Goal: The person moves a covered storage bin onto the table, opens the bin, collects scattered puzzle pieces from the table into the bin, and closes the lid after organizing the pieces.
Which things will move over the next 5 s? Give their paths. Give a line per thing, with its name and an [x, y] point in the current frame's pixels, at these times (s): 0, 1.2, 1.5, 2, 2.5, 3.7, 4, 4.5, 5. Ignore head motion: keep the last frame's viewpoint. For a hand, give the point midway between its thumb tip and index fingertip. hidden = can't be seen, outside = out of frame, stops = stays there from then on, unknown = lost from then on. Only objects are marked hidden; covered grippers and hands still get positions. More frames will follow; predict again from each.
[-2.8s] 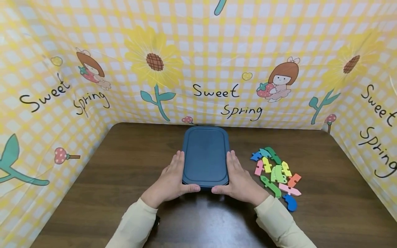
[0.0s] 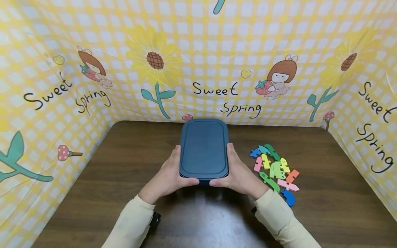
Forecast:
dark blue bin lid: [204, 148] [187, 145] [181, 146] [166, 146] [150, 150] [138, 158] [142, 160] [147, 160] [147, 161]
right hand: [210, 158] [195, 156] [189, 157] unknown

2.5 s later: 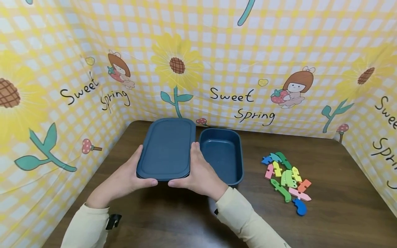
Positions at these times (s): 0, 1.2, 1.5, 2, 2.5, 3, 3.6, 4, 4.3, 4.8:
dark blue bin lid: [168, 148] [155, 155] [158, 158] [162, 158] stops
left hand: [144, 159] [131, 165] [134, 166] [140, 169] [141, 172] [155, 157] [190, 160] [200, 164] unknown
right hand: [176, 159] [161, 166] [161, 168] [162, 166] [162, 171] [160, 177] [208, 170] [248, 160] [278, 154] [292, 170]

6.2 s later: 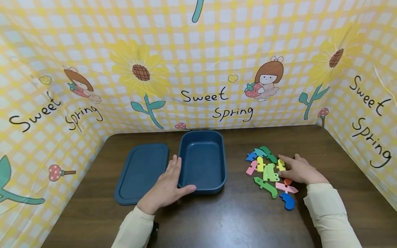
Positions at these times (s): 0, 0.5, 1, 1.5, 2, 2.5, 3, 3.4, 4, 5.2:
yellow puzzle piece: [281, 165] [282, 165] [280, 162] [274, 154] [260, 156] [249, 155] [235, 150] [223, 149] [208, 141] [185, 135]
right hand: [271, 164] [273, 166] [271, 161] [264, 153] [252, 156] [241, 156] [228, 152] [217, 150] [203, 142] [180, 137]

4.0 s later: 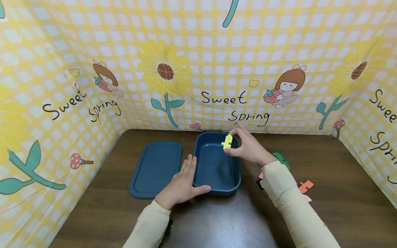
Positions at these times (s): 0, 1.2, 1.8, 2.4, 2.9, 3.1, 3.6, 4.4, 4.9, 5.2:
yellow puzzle piece: [228, 142] [206, 135] [203, 136] [204, 139] [205, 140] [207, 142] [207, 143] [205, 142] [205, 142] [209, 153]
right hand: [220, 143] [198, 136] [195, 138] [196, 140] stops

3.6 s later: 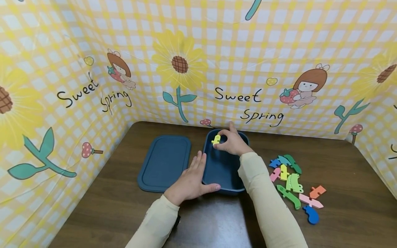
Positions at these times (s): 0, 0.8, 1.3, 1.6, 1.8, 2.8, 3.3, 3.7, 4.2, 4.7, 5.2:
yellow puzzle piece: [216, 140] [215, 139] [215, 140] [218, 150] stops
right hand: [209, 140] [208, 139] [208, 138] [208, 137] [209, 136] [223, 125] [245, 129] [268, 139] [296, 157] [312, 185] [305, 184]

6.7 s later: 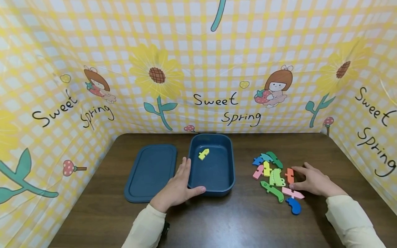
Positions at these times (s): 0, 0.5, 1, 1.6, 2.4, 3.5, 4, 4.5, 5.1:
orange puzzle piece: [290, 176] [289, 172] [279, 165] [273, 162] [263, 157] [247, 152] [238, 148] [230, 147] [220, 145]
right hand: [282, 176] [281, 172] [271, 165] [266, 162] [256, 158] [240, 152] [231, 149] [224, 148] [215, 146]

